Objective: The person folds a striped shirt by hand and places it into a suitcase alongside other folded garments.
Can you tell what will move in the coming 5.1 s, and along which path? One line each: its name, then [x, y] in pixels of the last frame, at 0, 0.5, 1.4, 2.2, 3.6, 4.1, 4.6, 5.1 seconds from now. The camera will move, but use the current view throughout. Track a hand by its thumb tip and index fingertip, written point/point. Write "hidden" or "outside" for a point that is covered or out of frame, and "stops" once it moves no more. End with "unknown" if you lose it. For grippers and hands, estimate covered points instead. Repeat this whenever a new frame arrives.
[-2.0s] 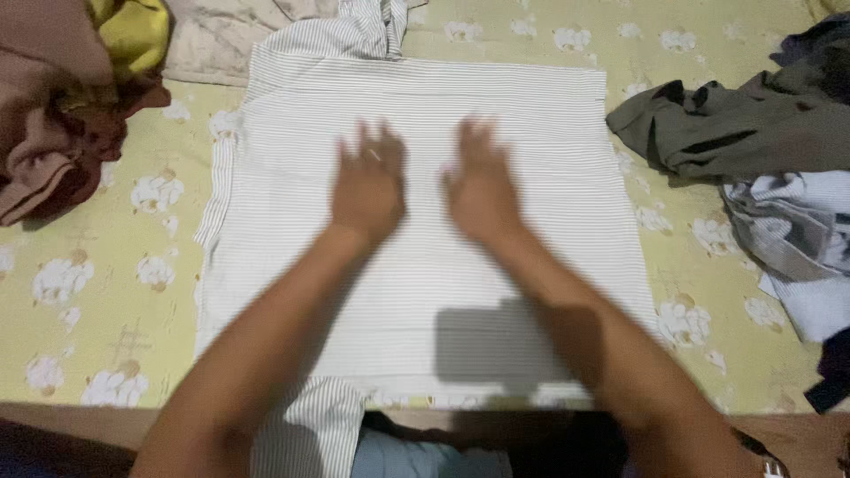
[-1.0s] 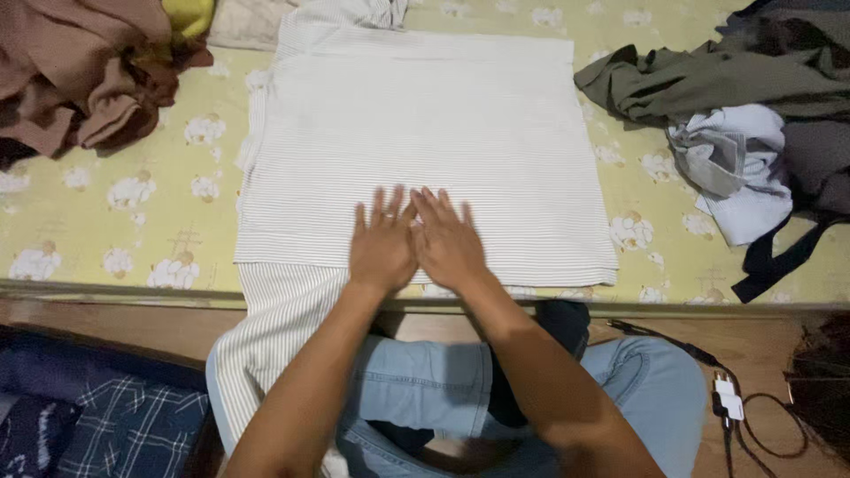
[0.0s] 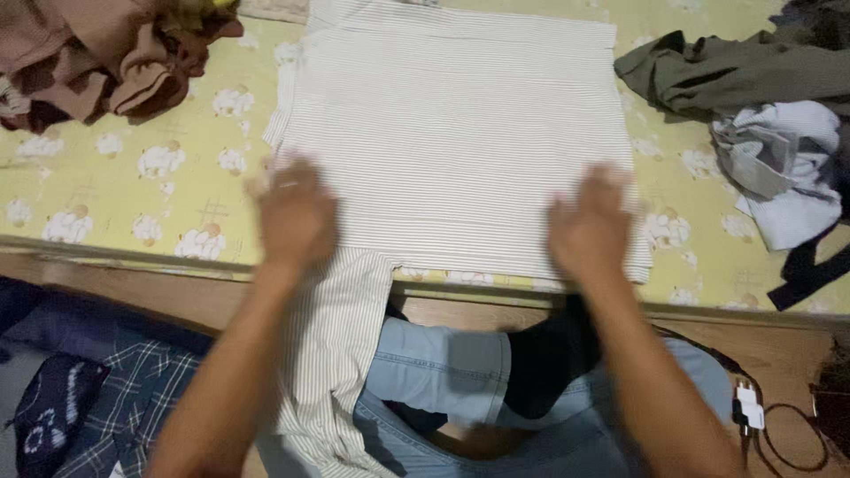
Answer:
left hand: [330, 193]/[306, 159] [333, 148]/[317, 116] [408, 174]/[405, 146] [426, 123]/[421, 98] [358, 26]/[352, 1] [453, 77]/[446, 54] [360, 100]/[359, 69] [350, 188]/[337, 153]
right hand: [555, 199]/[598, 170] [456, 173]/[481, 137] [436, 191]/[449, 157] [424, 126]/[433, 93] [526, 25]/outside [463, 79]/[480, 53] [560, 92]/[592, 60] [542, 203]/[565, 167]

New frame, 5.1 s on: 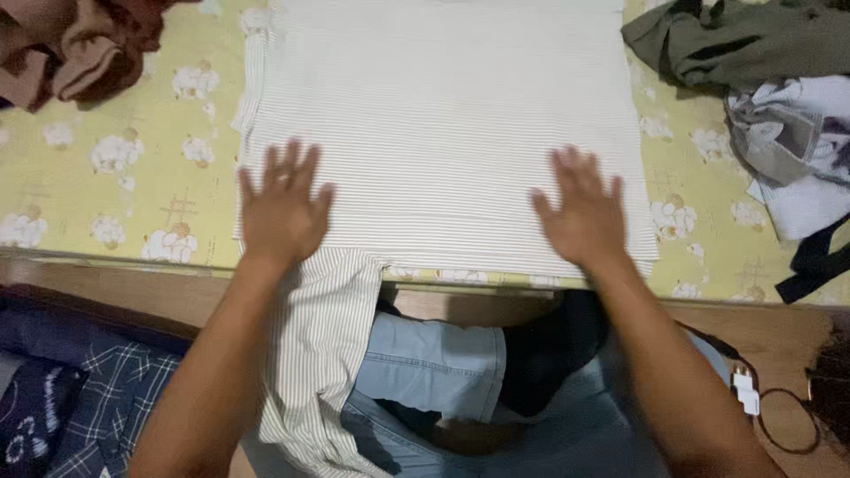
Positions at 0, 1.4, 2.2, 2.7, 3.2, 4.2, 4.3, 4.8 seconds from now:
white striped long-sleeved shirt: [438, 133] [431, 174] [430, 158] [434, 148] [406, 126] [440, 94] [438, 95] [434, 92]
left hand: [328, 185]/[312, 146] outside [267, 471]/[293, 441] [245, 450]/[220, 417] [98, 151]/[121, 165] [259, 141]/[243, 149] [264, 131]/[247, 142] [264, 103]/[252, 111]
right hand: [534, 194]/[558, 154] outside [632, 291]/[634, 255] [619, 280]/[618, 256] [640, 230]/[631, 211] [637, 175]/[649, 185] [640, 171]/[646, 175] [613, 176]/[651, 148]

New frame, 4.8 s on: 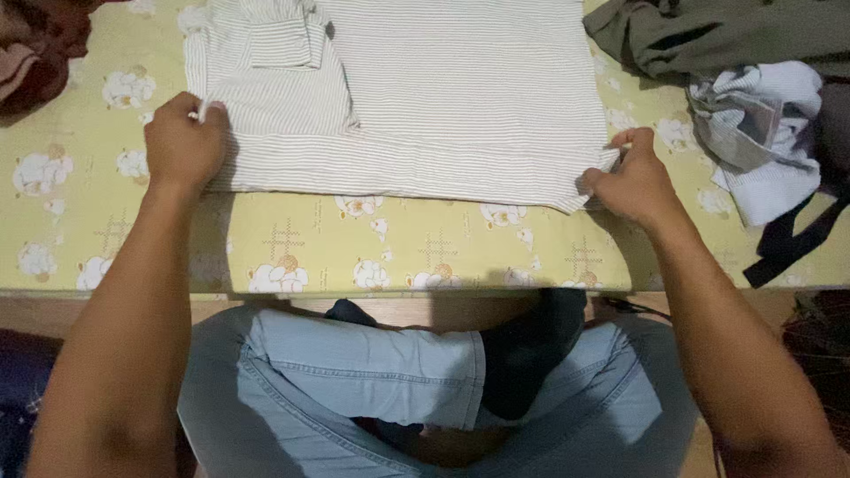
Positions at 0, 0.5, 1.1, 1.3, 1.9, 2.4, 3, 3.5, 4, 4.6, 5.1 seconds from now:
white striped long-sleeved shirt: [405, 90] [401, 100] [414, 95] [402, 84] [393, 94] [406, 84] [400, 91] [389, 87] [389, 80] [405, 81] [403, 81]
left hand: [219, 108]/[207, 116] [313, 196]/[310, 180] [303, 204]/[297, 188] [215, 141]/[211, 129] [201, 134]/[184, 134] [198, 180]/[188, 182] [195, 166]/[186, 180] [202, 130]/[190, 121] [204, 117]/[182, 111] outside [225, 79]/[207, 84]
right hand: [589, 173]/[626, 142] [557, 205]/[578, 213] [644, 195]/[650, 188] [597, 156]/[610, 141] [576, 140]/[585, 124] [583, 196]/[621, 169] [602, 167]/[604, 189] [557, 147]/[566, 120] [546, 142]/[559, 119] [472, 164]/[476, 142] [549, 123]/[560, 126]

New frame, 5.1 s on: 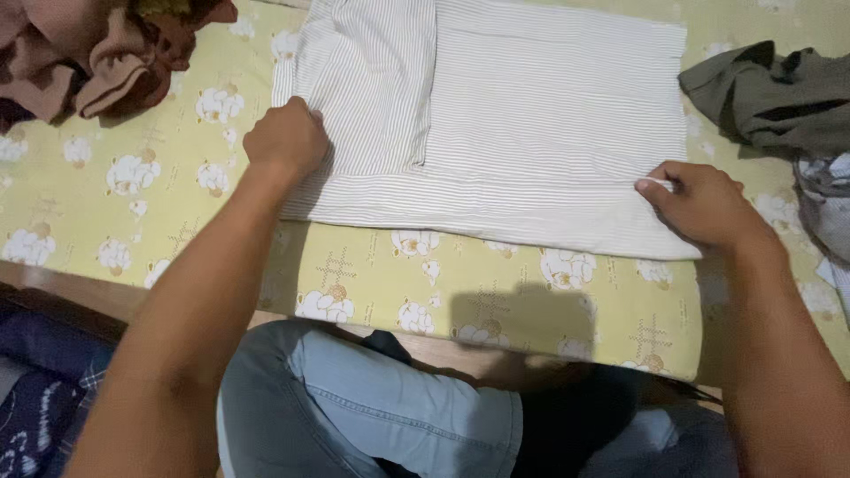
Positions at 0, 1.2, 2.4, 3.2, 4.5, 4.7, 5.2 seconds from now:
white striped long-sleeved shirt: [489, 130] [480, 136] [491, 135] [491, 135] [427, 139] [453, 146] [476, 137]
left hand: [316, 112]/[298, 114] [318, 176]/[305, 143] [407, 195]/[396, 154] [337, 189]/[314, 132] [352, 181]/[325, 146] [356, 185]/[327, 150] [323, 179]/[324, 170]
right hand: [639, 188]/[650, 191] [603, 226]/[639, 188] [482, 212]/[506, 171] [619, 198]/[673, 156] unknown

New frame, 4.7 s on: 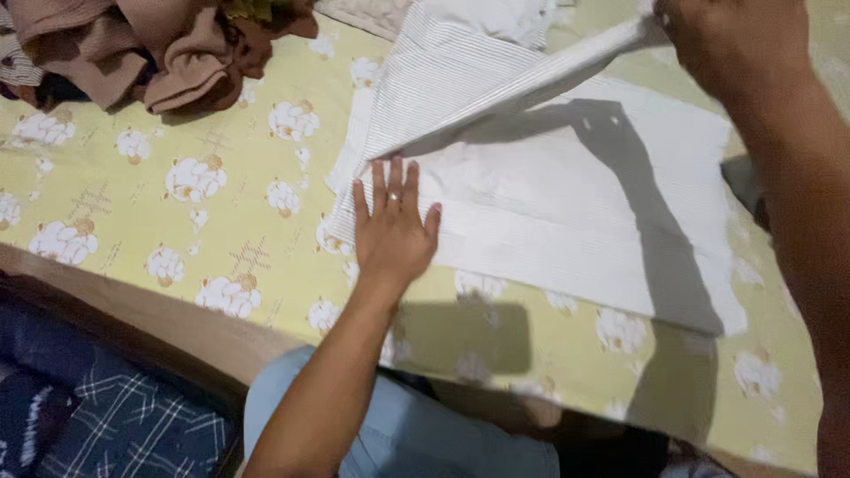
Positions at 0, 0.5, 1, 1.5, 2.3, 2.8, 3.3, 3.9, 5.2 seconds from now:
white striped long-sleeved shirt: [538, 179] [582, 182] [601, 190] [611, 194] [595, 185] [595, 185] [595, 185] [595, 185] [620, 228]
left hand: [436, 205]/[408, 163] [417, 199]/[422, 191] [410, 233]/[422, 227] [419, 264]/[430, 252] [547, 225]/[538, 179] [462, 212]/[452, 166] [510, 220]/[493, 163] [466, 222]/[460, 176] [404, 277]/[414, 236]
right hand: [696, 18]/[687, 18] [736, 247]/[740, 234] [746, 299]/[751, 288] [760, 324]/[763, 317] [595, 245]/[626, 206] [704, 259]/[732, 228] [689, 254]/[728, 212] [714, 272]/[745, 241] [765, 388]/[757, 356]

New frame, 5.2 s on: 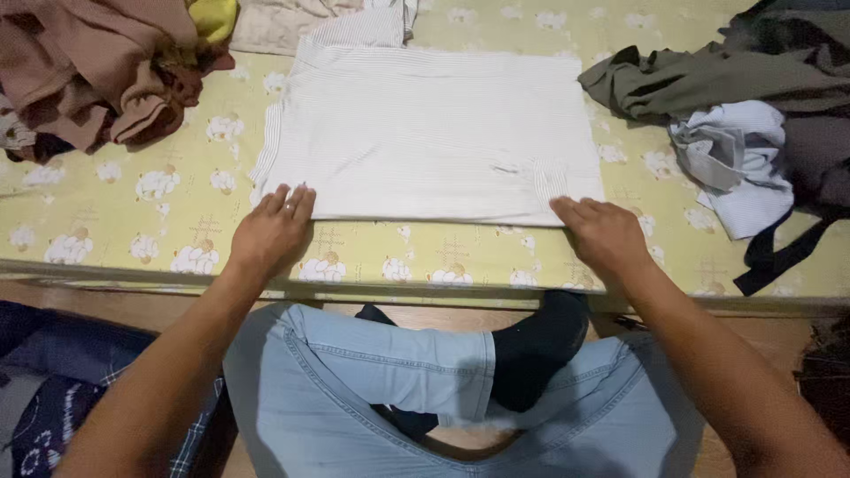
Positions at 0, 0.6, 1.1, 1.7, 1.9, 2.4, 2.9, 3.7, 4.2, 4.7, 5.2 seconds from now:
white striped long-sleeved shirt: [432, 137] [430, 141] [439, 168] [425, 161] [423, 168] [419, 175] [394, 163] [424, 175] [420, 171] [429, 174] [436, 176]
left hand: [303, 220]/[304, 189] [294, 139]/[282, 121] [316, 60]/[296, 58] [282, 76]/[281, 82] [285, 126]/[285, 116] [283, 138]/[275, 131] [265, 147]/[271, 135] [278, 124]/[270, 136] [271, 137]/[257, 161] [287, 146]/[240, 115] [344, 120]/[319, 99]
right hand: [574, 223]/[559, 201] [574, 154]/[576, 130] [544, 94]/[543, 56] [568, 116]/[569, 109] [562, 157]/[553, 136] [354, 65]/[386, 52] [424, 194]/[389, 193] [580, 165]/[575, 140] [579, 174]/[576, 165] [576, 152]/[575, 128] [423, 137]/[440, 108]

